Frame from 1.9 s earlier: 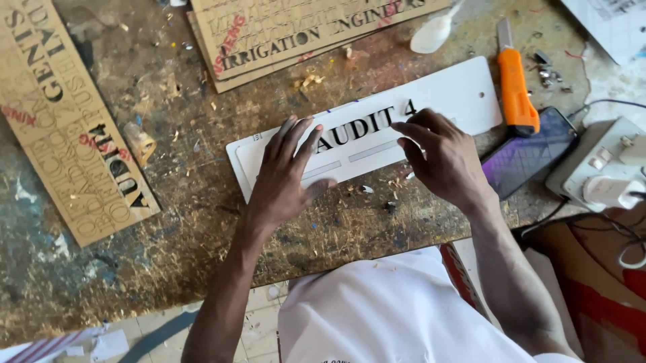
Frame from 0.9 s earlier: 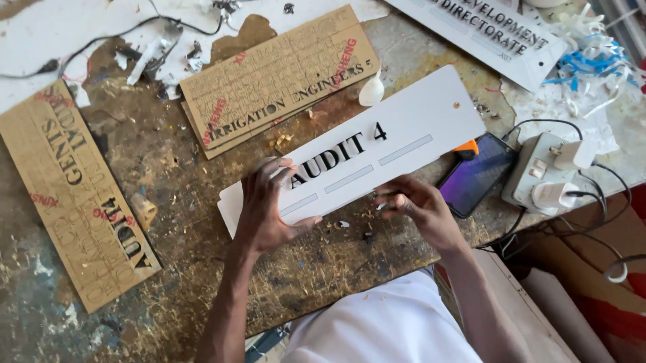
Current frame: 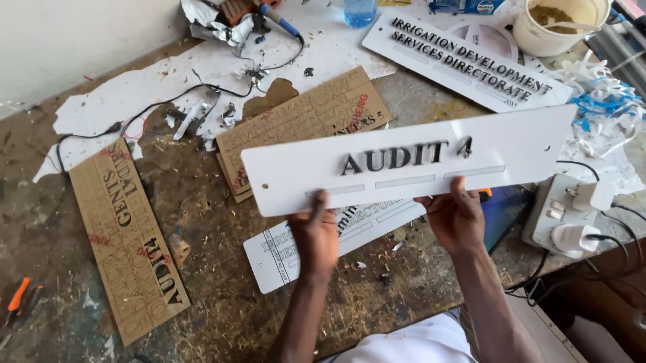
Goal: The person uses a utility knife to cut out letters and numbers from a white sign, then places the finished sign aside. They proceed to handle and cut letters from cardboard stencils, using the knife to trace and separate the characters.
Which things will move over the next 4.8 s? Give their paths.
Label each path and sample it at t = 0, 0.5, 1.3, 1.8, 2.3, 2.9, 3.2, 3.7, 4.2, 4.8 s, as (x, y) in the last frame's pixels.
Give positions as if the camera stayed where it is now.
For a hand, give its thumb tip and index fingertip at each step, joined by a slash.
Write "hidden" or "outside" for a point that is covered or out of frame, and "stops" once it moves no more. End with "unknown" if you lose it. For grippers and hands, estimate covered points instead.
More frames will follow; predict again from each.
white AUDIT 4 sign: (406, 163) (374, 160) (328, 164) (337, 155) (454, 43) (477, 53) (479, 55) (471, 69) stops
left hand: (323, 192)/(311, 183) (341, 194)/(354, 177) (316, 192)/(317, 175) (317, 173)/(318, 155) (357, 46)/(324, 29) (402, 35)/(380, 20) (401, 36)/(378, 21) (331, 87)/(332, 79) (256, 185)/(271, 168) (302, 183)/(300, 176)
right hand: (461, 184)/(448, 192) (415, 187)/(413, 169) (419, 171)/(423, 128) (493, 145)/(482, 122) (584, 97)/(587, 82) (556, 114)/(570, 112) (562, 117)/(568, 118) (541, 87)/(536, 79) (268, 252)/(258, 215) (325, 159)/(317, 154)

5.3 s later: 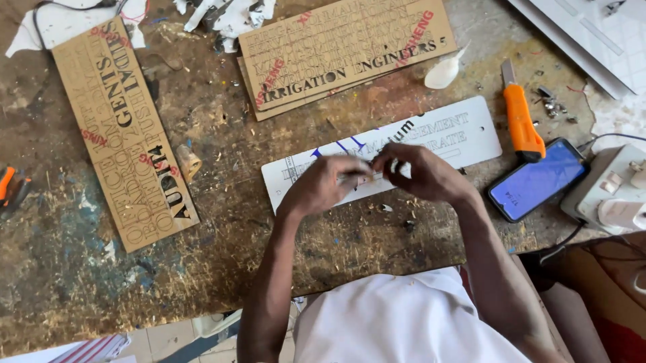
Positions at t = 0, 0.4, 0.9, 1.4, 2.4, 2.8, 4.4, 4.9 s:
white plate marked Aluminium: (384, 154) (381, 155) (384, 147) (391, 230) (370, 149) (370, 173) (365, 151) (365, 151)
left hand: (365, 183)/(375, 180) (354, 209)/(343, 144) (328, 167)/(332, 158) (328, 235)/(336, 230) (302, 165)/(304, 161) (313, 167)/(302, 167) (278, 24)/(286, 32) unknown
right hand: (384, 175)/(374, 168) (415, 167)/(404, 134) (419, 139)/(417, 137) (420, 225)/(420, 215) (404, 143)/(405, 147) (394, 161)/(393, 150) (375, 165)/(390, 123) (336, 205)/(327, 187)

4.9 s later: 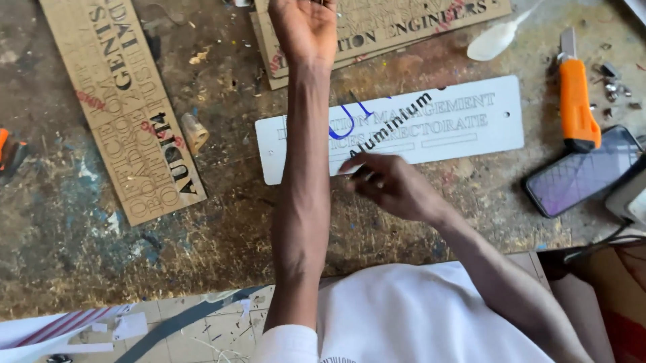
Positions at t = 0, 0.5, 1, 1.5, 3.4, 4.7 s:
right hand: (352, 190)/(343, 169) (349, 187)/(338, 184) (389, 91)/(382, 63) (392, 90)/(383, 68) (411, 175)/(411, 114) (435, 44)/outside

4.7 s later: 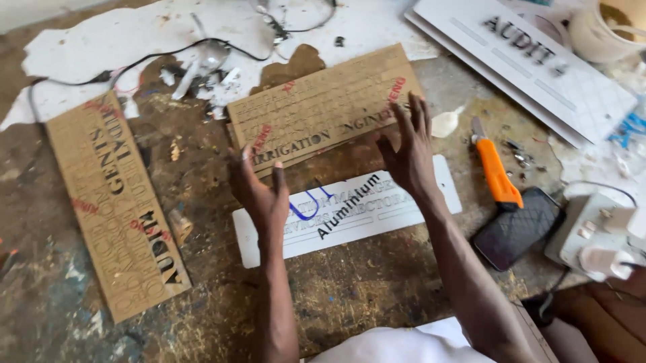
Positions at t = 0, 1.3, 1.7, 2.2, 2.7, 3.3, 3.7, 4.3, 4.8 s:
brown IRRIGATION ENGINEERS stencil sheet: (326, 109) (317, 119) (320, 120) (312, 120) (326, 138) (318, 191) (326, 199) (325, 201) (319, 200)
left hand: (278, 163)/(249, 144) (242, 167)/(231, 153) (247, 174)/(246, 160) (213, 179)/(213, 151) (229, 186)/(230, 193) (236, 224)/(234, 211) (233, 222)/(235, 206) (226, 223)/(229, 203) (214, 218)/(228, 212)
right hand: (380, 137)/(392, 104) (387, 111)/(396, 91) (386, 114)/(398, 93) (407, 110)/(415, 91) (418, 139)/(432, 111) (431, 162)/(430, 149) (434, 160)/(432, 151) (426, 163)/(422, 156) (416, 166)/(412, 158)

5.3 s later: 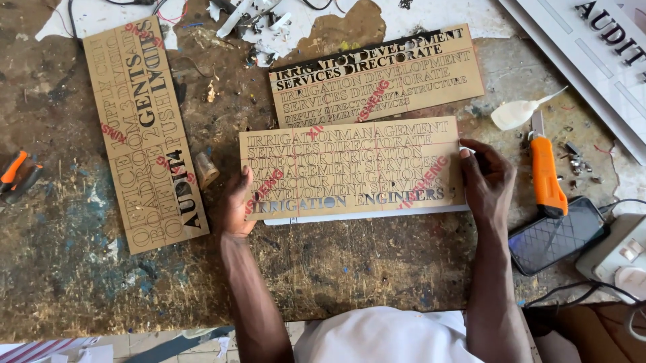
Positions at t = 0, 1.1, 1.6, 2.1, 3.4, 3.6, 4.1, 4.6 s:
brown IRRIGATION ENGINEERS stencil sheet: (352, 168) (352, 168) (349, 167) (351, 167) (307, 119) (321, 130) (334, 148) (357, 173)
left hand: (241, 171)/(250, 164) (248, 172)/(248, 158) (219, 169)/(223, 153) (215, 175)/(220, 157) (200, 182)/(200, 169) (205, 172)/(207, 158) (207, 176)/(210, 162) (240, 177)/(239, 163)
right hand: (465, 151)/(462, 143) (466, 150)/(463, 143) (474, 149)/(469, 142) (478, 151)/(472, 143) (551, 153)/(519, 142) (506, 147)/(494, 129) (487, 148)/(475, 133) (488, 146)/(478, 139)

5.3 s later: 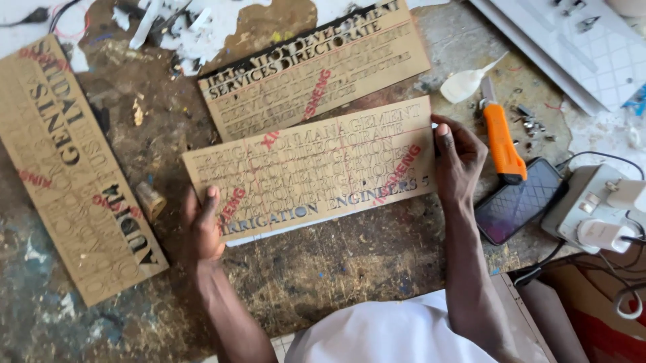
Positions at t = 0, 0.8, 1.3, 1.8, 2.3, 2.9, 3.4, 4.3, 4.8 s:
brown IRRIGATION ENGINEERS stencil sheet: (315, 167) (312, 142) (310, 139) (306, 133) (305, 131) (306, 130) (305, 131) (303, 135) (307, 141)
left hand: (215, 184)/(214, 169) (222, 143)/(198, 130) (343, 80)/(338, 80) (339, 82)/(336, 85) (343, 77)/(337, 82) (359, 84)/(334, 82) (358, 84)/(335, 79) (344, 73)/(326, 44) (291, 65)/(290, 51)
right hand: (442, 122)/(433, 115) (418, 88)/(416, 81) (412, 83)/(409, 79) stops

